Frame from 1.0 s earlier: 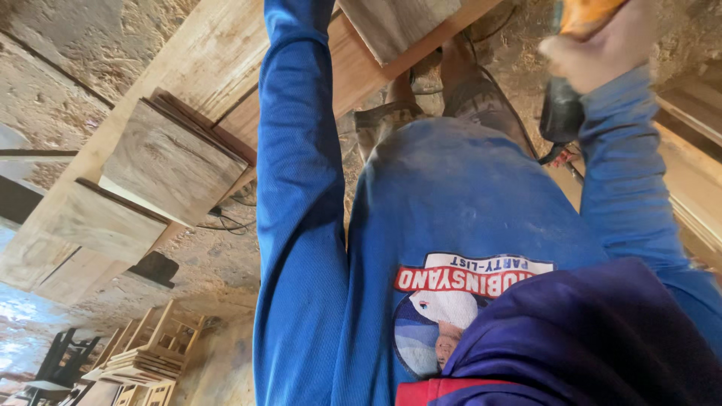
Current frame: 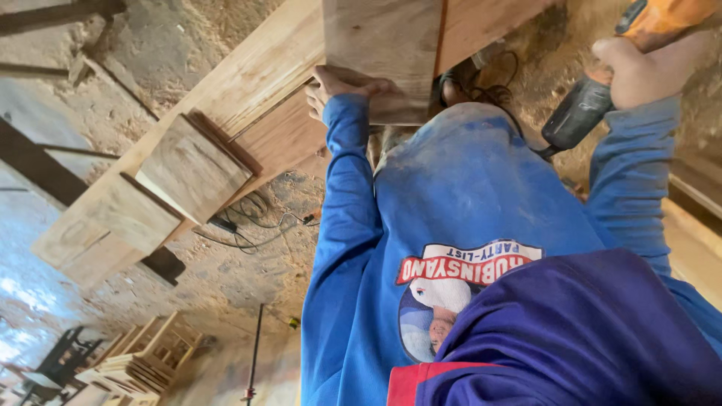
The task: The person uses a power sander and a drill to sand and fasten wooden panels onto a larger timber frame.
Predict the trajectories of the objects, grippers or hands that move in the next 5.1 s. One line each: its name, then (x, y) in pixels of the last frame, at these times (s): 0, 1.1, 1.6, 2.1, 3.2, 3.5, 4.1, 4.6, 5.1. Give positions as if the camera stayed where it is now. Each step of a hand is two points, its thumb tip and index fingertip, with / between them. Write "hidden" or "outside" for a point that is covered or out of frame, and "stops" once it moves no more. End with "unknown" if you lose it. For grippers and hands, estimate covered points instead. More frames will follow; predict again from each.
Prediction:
orange and black angle grinder sander: (637, 39) outside (573, 25) (512, 42) (549, 46) (617, 10) (650, 25) (628, 33) (633, 21)
square beveled wooden panel: (380, 51) (368, 9) (393, 13) (374, 28) (375, 35) (370, 41) (348, 28) outside (360, 26)
left hand: (381, 87)/(309, 65) (361, 46)/(343, 28) (375, 58)/(352, 38) (373, 47)/(358, 21) (367, 57)/(350, 40) (360, 65)/(344, 45) (366, 39)/(335, 21) (376, 36)/(364, 8) (346, 59)/(328, 40)
right hand: (612, 53)/(657, 23) (608, 12)/outside (539, 65)/(556, 28) (498, 92)/(489, 35) (524, 106)/(517, 59) (562, 68)/(563, 28) (605, 46)/(606, 19) (603, 63)/(615, 20) (610, 54)/(620, 8)

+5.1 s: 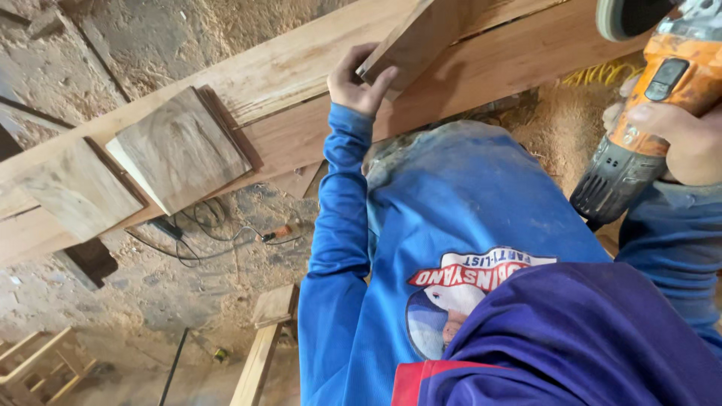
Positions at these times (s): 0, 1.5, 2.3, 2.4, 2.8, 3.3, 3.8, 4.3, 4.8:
orange and black angle grinder sander: (668, 90) (654, 101) (668, 130) (665, 120) (653, 126) (647, 114) (646, 121) (645, 111) (635, 93)
square beveled wooden panel: (420, 36) (457, 29) (400, 77) (399, 72) (417, 45) (419, 41) (403, 52) (397, 58) (396, 62)
left hand: (397, 63)/(384, 40) (468, 34)/(447, 18) (304, 71)/(324, 41) (303, 70)/(323, 41) (358, 62)/(341, 52) (398, 63)/(375, 54) (346, 31)/(344, 23) (346, 65)/(346, 59) (346, 70)/(344, 63)
right hand: (645, 113)/(656, 78) (629, 128)/(637, 98) (618, 147)/(627, 118) (622, 147)/(629, 120) (635, 138)/(638, 117) (630, 140)/(630, 117) (631, 139)/(631, 119) (619, 130)/(619, 108) (618, 120)/(616, 100)

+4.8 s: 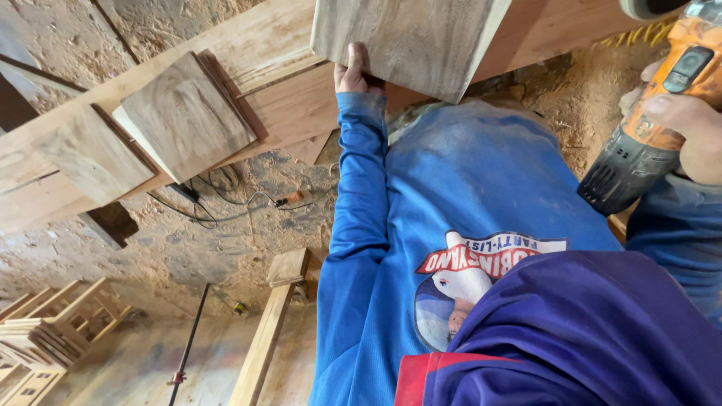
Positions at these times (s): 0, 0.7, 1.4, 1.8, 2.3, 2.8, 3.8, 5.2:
orange and black angle grinder sander: (679, 81) (683, 88) (685, 92) (699, 105) (692, 122) (687, 93) (656, 71) (443, 44)
square beveled wooden panel: (408, 36) (419, 24) (429, 11) (389, 4) (447, 31) (435, 37) (457, 25) (431, 58)
left hand: (353, 46)/(351, 37) (355, 46)/(354, 38) (358, 31)/(355, 17) outside (479, 71)/(485, 56) (398, 54)/(354, 42) (405, 60)/(381, 47) (417, 98)/(408, 83)
right hand: (655, 112)/(656, 88) (652, 116)/(663, 86) (648, 122)/(671, 71) (670, 129)/(679, 101) (667, 139)/(670, 121) (672, 107)/(673, 90) (618, 98)/(649, 62) (436, 67)/(455, 34)

